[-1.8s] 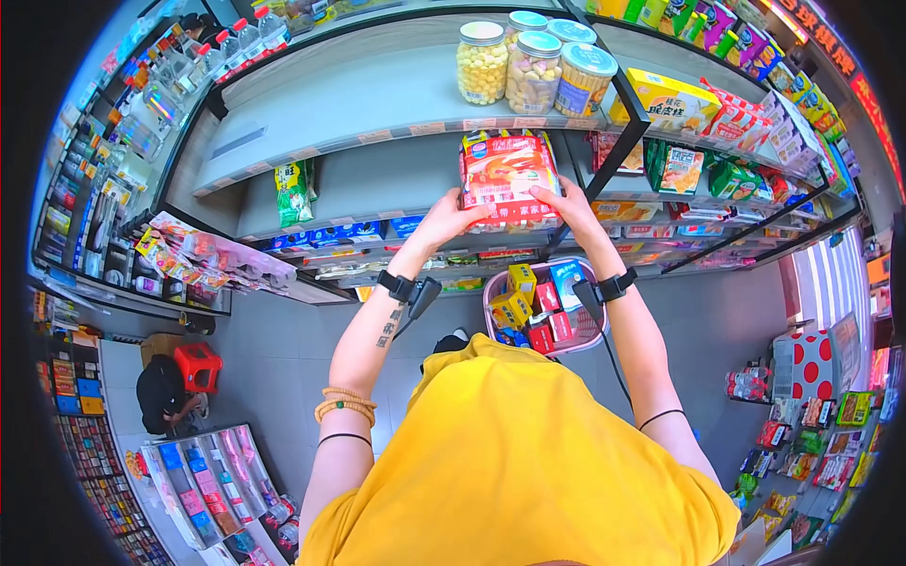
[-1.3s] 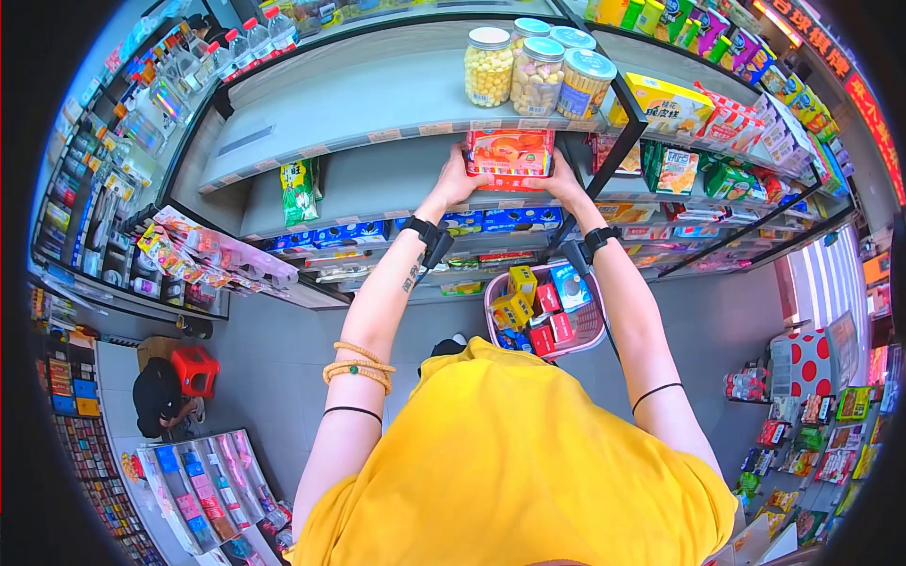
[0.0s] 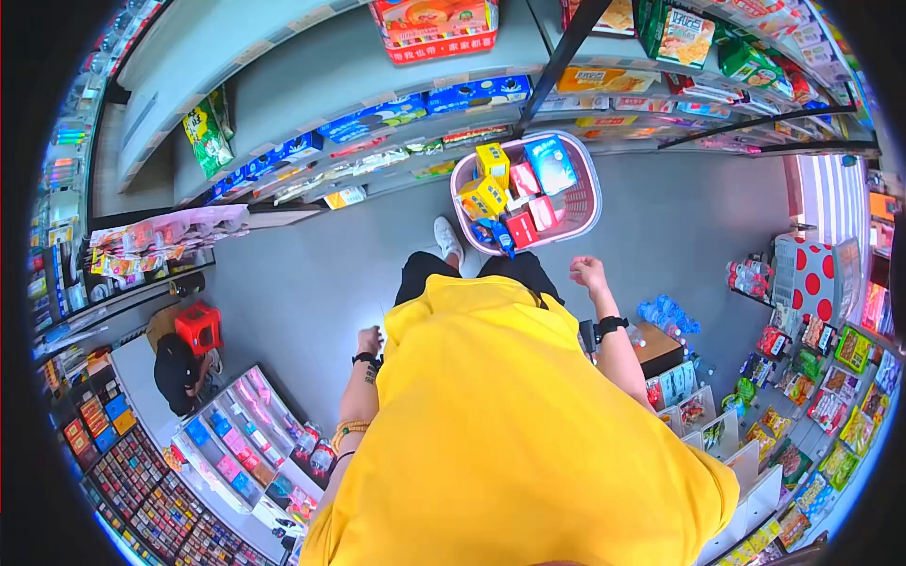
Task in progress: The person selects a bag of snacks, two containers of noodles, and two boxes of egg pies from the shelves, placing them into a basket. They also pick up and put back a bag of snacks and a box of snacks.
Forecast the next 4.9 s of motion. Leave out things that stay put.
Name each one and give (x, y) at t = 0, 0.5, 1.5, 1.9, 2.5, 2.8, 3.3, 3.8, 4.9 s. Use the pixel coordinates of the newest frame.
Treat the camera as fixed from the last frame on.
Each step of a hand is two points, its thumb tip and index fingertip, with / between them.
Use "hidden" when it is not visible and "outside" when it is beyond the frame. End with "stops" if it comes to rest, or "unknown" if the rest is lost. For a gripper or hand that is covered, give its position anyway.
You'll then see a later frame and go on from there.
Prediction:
yellow egg pie box: (493, 163) (493, 163) (484, 160) (489, 150) (586, 230) (606, 255) (613, 274) (606, 260) (460, 278)
yellow egg pie box: (481, 198) (481, 198) (481, 198) (481, 198) (490, 179) (490, 179) (492, 178) (483, 172) (403, 287)
left hand: (378, 322)/(381, 326) (391, 298)/(387, 297) (409, 345)/(407, 345) (405, 271)/(398, 259) (481, 201)/(475, 163) (479, 199)/(478, 162) (470, 193)/(482, 163) (477, 189)/(472, 160) (392, 316)/(382, 278)
right hand: (573, 264)/(572, 261) (547, 233)/(550, 224) (477, 162)/(492, 143) (492, 155)/(502, 127) (610, 228)/(609, 202) (637, 248)/(626, 228) (652, 270)/(636, 253) (631, 262)/(620, 235) (475, 247)/(449, 242)

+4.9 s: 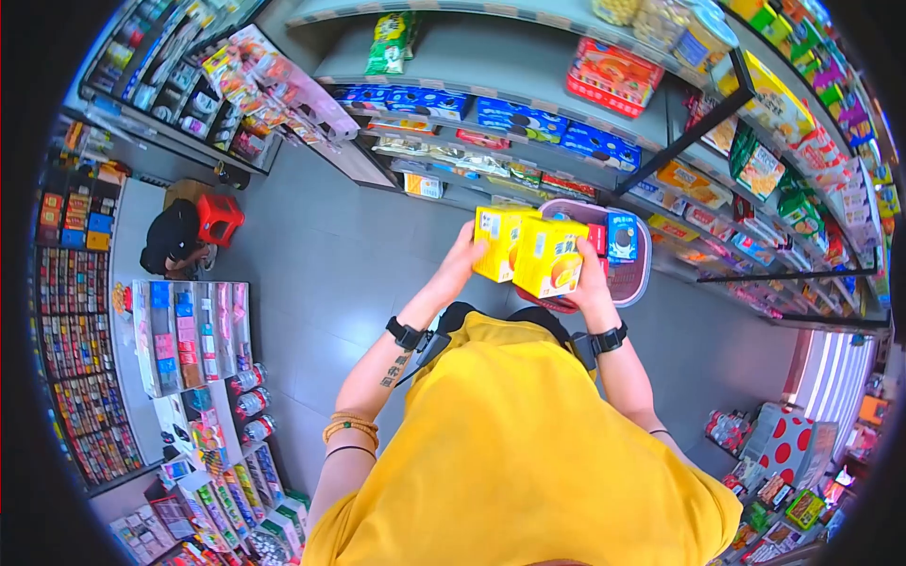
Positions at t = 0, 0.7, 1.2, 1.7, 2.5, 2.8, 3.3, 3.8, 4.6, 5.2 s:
yellow egg pie box: (551, 256) (480, 296) (429, 307) (422, 308) (432, 293) (425, 292) (417, 282) (457, 269) (500, 286) (501, 300)
yellow egg pie box: (500, 241) (442, 280) (419, 268) (449, 287) (426, 250) (417, 249) (409, 238) (438, 233) (466, 281) (468, 293)
left hand: (491, 249)/(490, 223) (458, 293)/(442, 261) (407, 310)/(410, 262) (400, 310)/(418, 271) (415, 298)/(412, 251) (410, 299)/(404, 248) (401, 289)/(396, 239) (443, 290)/(419, 224) (473, 321)/(474, 246) (474, 329)/(481, 255)
right hand: (575, 237)/(551, 229) (475, 288)/(480, 254) (445, 295)/(441, 241) outside (453, 324)/(461, 265) (449, 328)/(454, 255) (437, 314)/(437, 227) (461, 292)/(463, 218) (517, 305)/(508, 251) (526, 319)/(510, 259)

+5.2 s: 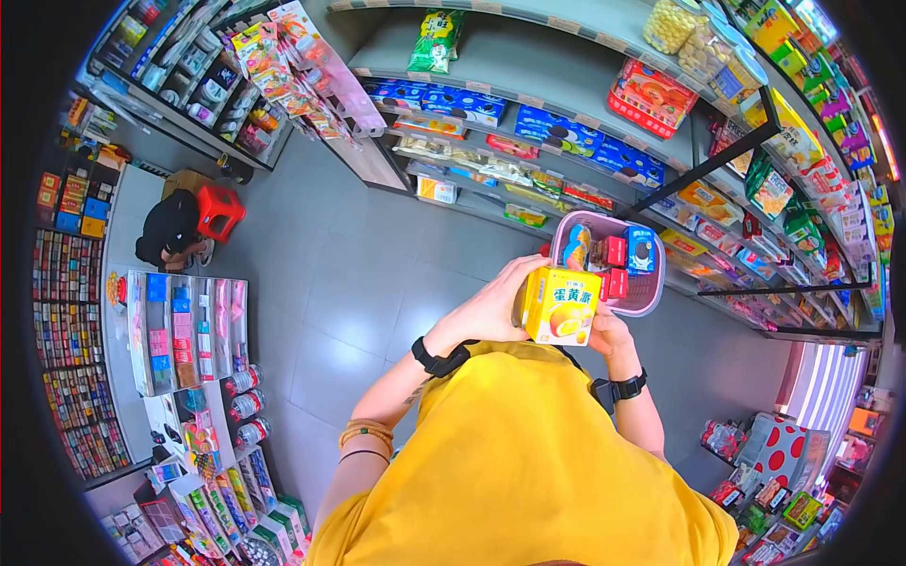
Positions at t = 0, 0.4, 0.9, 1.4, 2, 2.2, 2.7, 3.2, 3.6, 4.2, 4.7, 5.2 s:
yellow egg pie box: (563, 306) (558, 308) (570, 305) (581, 306) (588, 322) (594, 327) (591, 327) (590, 328) (591, 319) hidden hidden (604, 283)
yellow egg pie box: (529, 299) (535, 284) (563, 267) (561, 283) (556, 306) (559, 311) (551, 313) (551, 314) (552, 301) hidden hidden (564, 285)
left hand: (534, 334)/(548, 261) (529, 333)/(546, 265) (541, 331)/(557, 260) (551, 334)/(568, 264) (552, 328)/(566, 287) (557, 334)/(576, 290) (554, 334)/(573, 288) (552, 334)/(567, 284) (554, 296)/(550, 268) (649, 298)/(642, 273) (659, 294)/(654, 270) (626, 309)/(626, 287)
right hand: (592, 324)/(565, 266) (584, 330)/(566, 262) (595, 327)/(578, 258) (599, 324)/(582, 262) (616, 336)/(576, 275) (622, 341)/(578, 276) (623, 340)/(572, 278) (619, 342)/(574, 280) (615, 334)/(593, 293) (671, 223)/(677, 222) (679, 245)/(687, 270) (621, 315)/(608, 293)

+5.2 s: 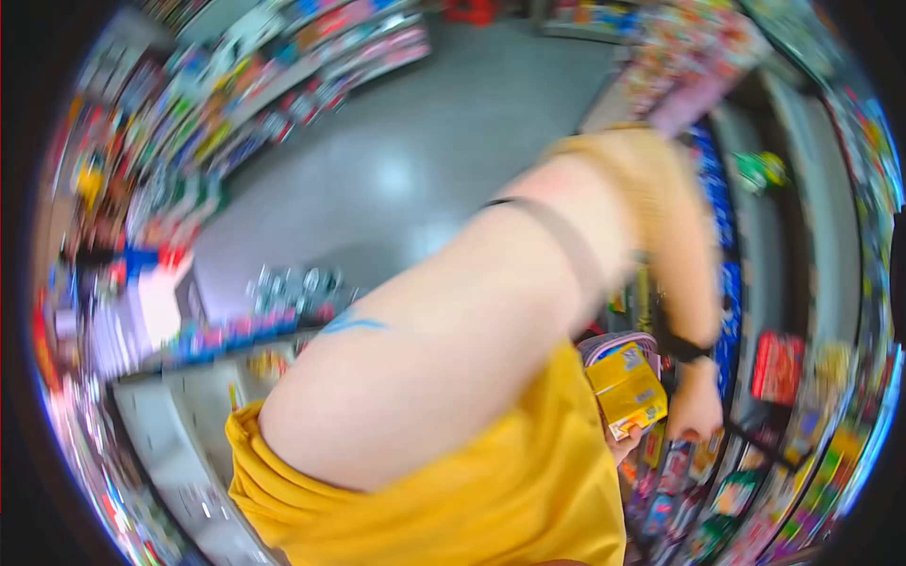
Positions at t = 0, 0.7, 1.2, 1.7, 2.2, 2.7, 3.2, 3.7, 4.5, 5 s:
yellow egg pie box: (633, 403) (620, 388) (609, 395) (596, 406) (598, 413) (598, 415) (600, 412) (594, 410) (669, 432) (683, 409)
yellow egg pie box: (616, 371) (623, 355) (611, 359) (595, 371) (599, 377) (600, 378) (600, 375) (593, 372) (694, 406) (707, 386)
left hand: (667, 440)/(679, 430) (609, 457)/(612, 459) (682, 472)/(675, 473) (678, 460)/(667, 469) (687, 467)/(670, 472) (595, 416)/(595, 427) (634, 458)/(623, 460) (683, 430)/(648, 453) (656, 428)/(690, 380) (671, 406)/(705, 371)
right hand: (616, 432)/(622, 411) (620, 408)/(640, 373) (605, 415)/(615, 388) (595, 426)/(598, 402) (596, 432)/(600, 408) (595, 433)/(599, 410) (596, 432)/(601, 407) (592, 430)/(596, 406) (664, 450)/(691, 417) (681, 430)/(705, 397)

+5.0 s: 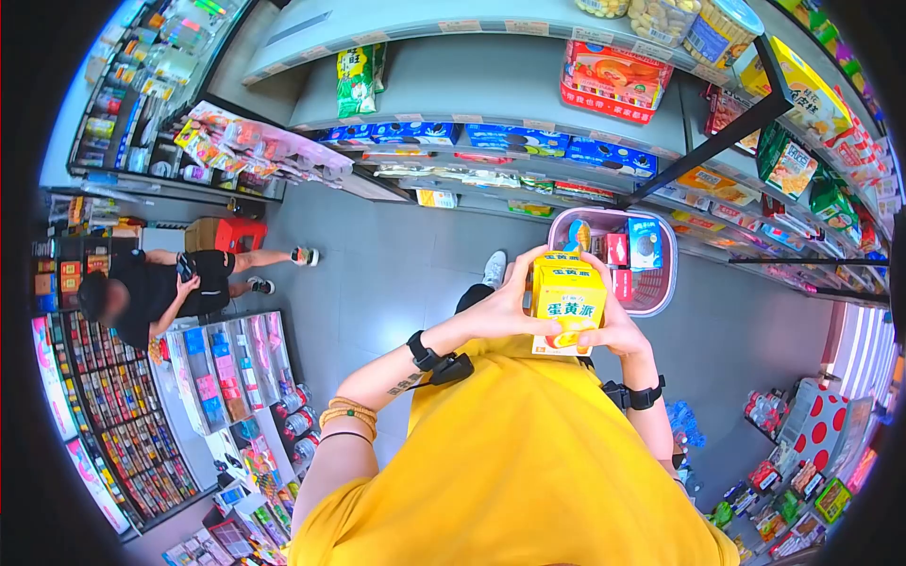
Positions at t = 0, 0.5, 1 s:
yellow egg pie box: (569, 311) (546, 301) (550, 323)
yellow egg pie box: (559, 260) (544, 256) (547, 278)
left hand: (555, 330)/(545, 248) (533, 314)/(534, 250) (537, 334)/(530, 278)
right hand: (579, 344)/(583, 254) (565, 325)/(568, 255) (573, 347)/(563, 276)

